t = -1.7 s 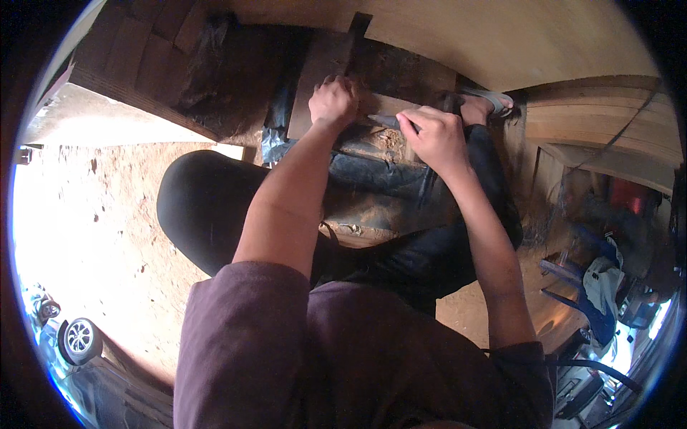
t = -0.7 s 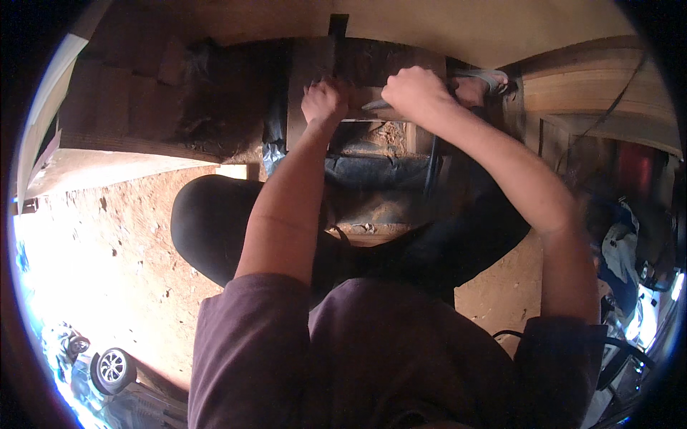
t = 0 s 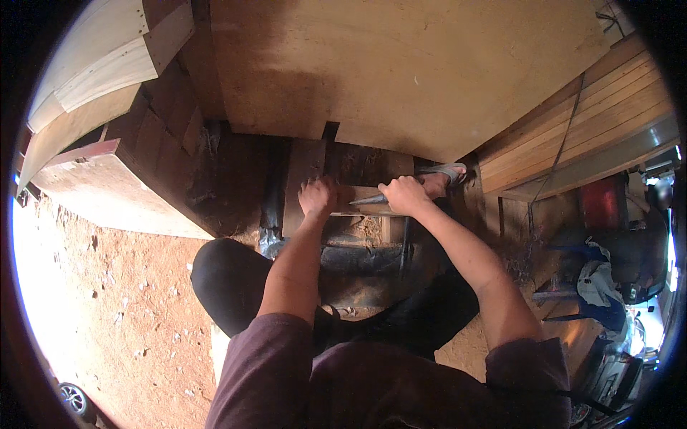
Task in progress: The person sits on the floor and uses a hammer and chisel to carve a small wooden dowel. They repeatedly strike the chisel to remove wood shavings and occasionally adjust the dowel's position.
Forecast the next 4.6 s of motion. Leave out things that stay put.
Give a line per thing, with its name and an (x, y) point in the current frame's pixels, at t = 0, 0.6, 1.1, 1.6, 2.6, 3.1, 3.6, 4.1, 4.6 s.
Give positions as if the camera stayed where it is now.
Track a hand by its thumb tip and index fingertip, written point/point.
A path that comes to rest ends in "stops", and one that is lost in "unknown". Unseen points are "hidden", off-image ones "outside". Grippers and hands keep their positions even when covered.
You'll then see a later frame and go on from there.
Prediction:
chisel with wooden handle: (380, 198) (381, 198) (373, 201) (370, 201) (403, 181) (400, 223) (396, 230) (394, 224) (372, 181)
left hand: (329, 179)/(320, 180) (322, 178)/(313, 179) (311, 180)/(304, 181) (310, 177)/(303, 179) (316, 177)/(310, 181) (338, 190)/(328, 177) (336, 198)/(334, 182) (317, 167)/(314, 156) (379, 198)/(382, 163)
right hand: (393, 194)/(387, 191) (378, 198)/(388, 191) (377, 189)/(386, 196) (375, 191)/(382, 194) (407, 207)/(415, 188) (399, 241)/(410, 224) (395, 247)/(404, 233) (402, 239)/(408, 227) (371, 189)/(378, 168)

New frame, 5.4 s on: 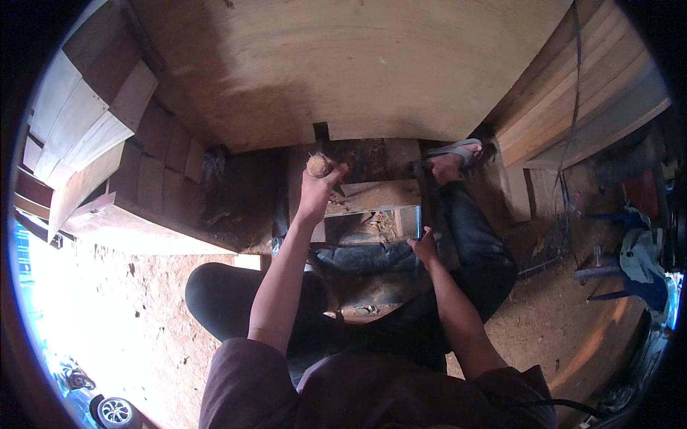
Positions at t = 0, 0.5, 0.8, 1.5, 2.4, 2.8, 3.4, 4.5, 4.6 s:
chisel with wooden handle: (326, 176) (331, 181) (329, 180) (340, 183) (327, 178) (334, 177) (344, 175) stops
claw hammer with blue grip: (419, 212) (418, 211) (418, 211) (456, 197) (431, 208) (425, 207) (398, 207) (455, 188) (463, 184)
left hand: (344, 168)/(335, 167) (349, 172)/(343, 174) (347, 174)/(345, 173) (355, 180)/(350, 184) (345, 172)/(339, 173) (350, 173)/(345, 175) (364, 172)/(362, 163) (359, 178)/(353, 177) (357, 177)/(351, 178)
right hand: (408, 240)/(426, 226) (406, 240)/(424, 226) (409, 236)/(420, 228) (443, 223)/(445, 217) (436, 258)/(436, 253) (437, 258)/(436, 254) (442, 258)/(440, 234) (459, 256)/(458, 239) (463, 259)/(466, 233)

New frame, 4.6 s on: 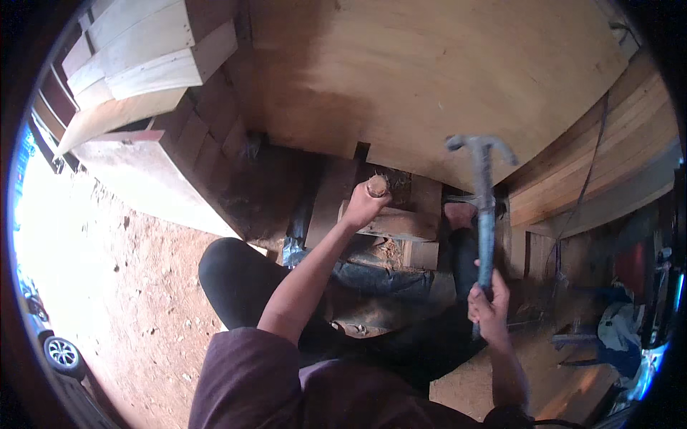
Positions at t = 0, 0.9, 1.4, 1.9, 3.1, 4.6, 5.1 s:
claw hammer with blue grip: (486, 223) (429, 226) (468, 220) (526, 208) (537, 201) (444, 226) (505, 206)
right hand: (473, 287)/(477, 267) (449, 285)/(454, 272) (460, 276)/(465, 270) (482, 273)/(487, 271) (486, 272)/(492, 264) (451, 277)/(457, 270) (466, 266)/(473, 263)

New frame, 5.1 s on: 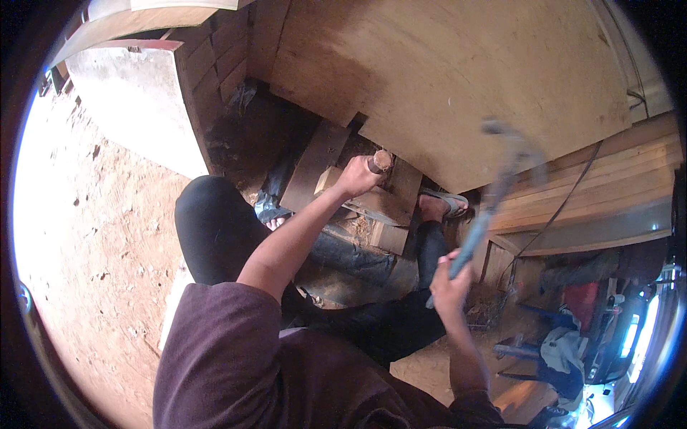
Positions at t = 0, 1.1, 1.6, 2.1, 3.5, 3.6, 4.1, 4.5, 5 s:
chisel with wooden handle: (375, 168) (361, 168) (361, 168) (351, 169) (362, 176) (362, 176) (365, 174) (361, 174) (356, 174)
claw hammer with blue grip: (488, 209) (378, 227) (375, 230) (383, 230) (465, 214) (473, 213) (488, 210) (422, 231) (411, 235)
left hand: (382, 173)/(377, 169) (378, 139)/(373, 119) (380, 142)/(374, 152) (369, 169)/(362, 162) (376, 174)/(371, 173) (376, 175)/(371, 173) (378, 173)/(374, 170) (375, 173)/(372, 173) (370, 171)/(368, 170)
right hand: (442, 256)/(448, 256) (363, 262)/(365, 260) (364, 260)/(369, 253) (372, 270)/(373, 260) (453, 273)/(457, 274) (457, 273)/(460, 274) (462, 268)/(465, 269) (388, 267)/(393, 268) (383, 270)/(385, 270)

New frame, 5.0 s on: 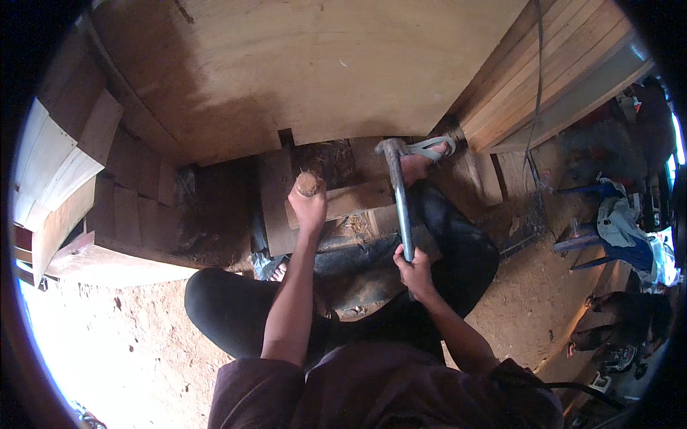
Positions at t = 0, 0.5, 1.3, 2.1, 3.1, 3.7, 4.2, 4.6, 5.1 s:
chisel with wooden handle: (309, 193) (313, 190) (318, 186) (315, 188) (315, 187) (316, 186) (317, 184) (320, 182) (323, 181)
claw hammer with blue grip: (401, 208) (413, 187) (429, 171) (403, 189) (411, 191) (398, 226) (402, 193) (407, 181) (421, 171)
right hand: (394, 258)/(396, 256) (441, 261)/(435, 249) (442, 255)/(438, 255) (425, 265)/(429, 261) (424, 258)/(426, 254) (407, 257)/(404, 250) (427, 248)/(423, 239) (426, 257)/(427, 250) (436, 245)/(441, 240)

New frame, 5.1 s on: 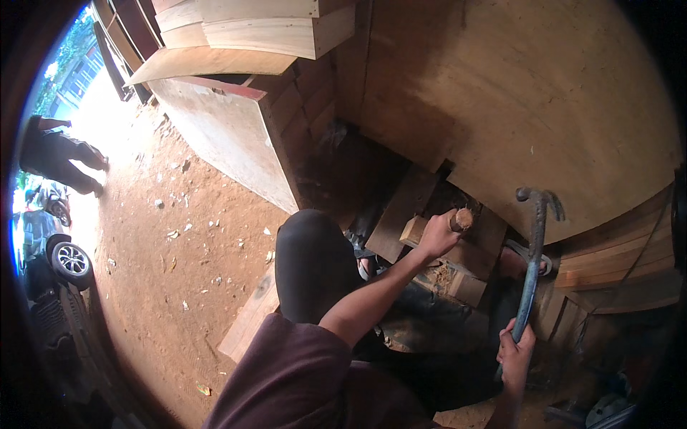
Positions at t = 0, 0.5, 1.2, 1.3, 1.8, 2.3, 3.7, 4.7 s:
claw hammer with blue grip: (532, 270) (503, 270) (506, 283) (496, 283) (480, 281) (472, 282) (533, 275) (550, 277)
left hand: (464, 229)/(460, 218) (460, 228)/(455, 223) (462, 228)/(458, 226) (461, 229)/(458, 225) (479, 209)/(471, 202) (480, 211)/(474, 204) (464, 226)/(461, 224) (465, 227)/(463, 222)
right hand: (502, 332)/(509, 330) (493, 333)/(494, 334) (479, 339)/(484, 338) (479, 338)/(483, 338) (462, 314)/(477, 306) (451, 313)/(471, 308) (504, 327)/(505, 313) (506, 323)/(514, 321)

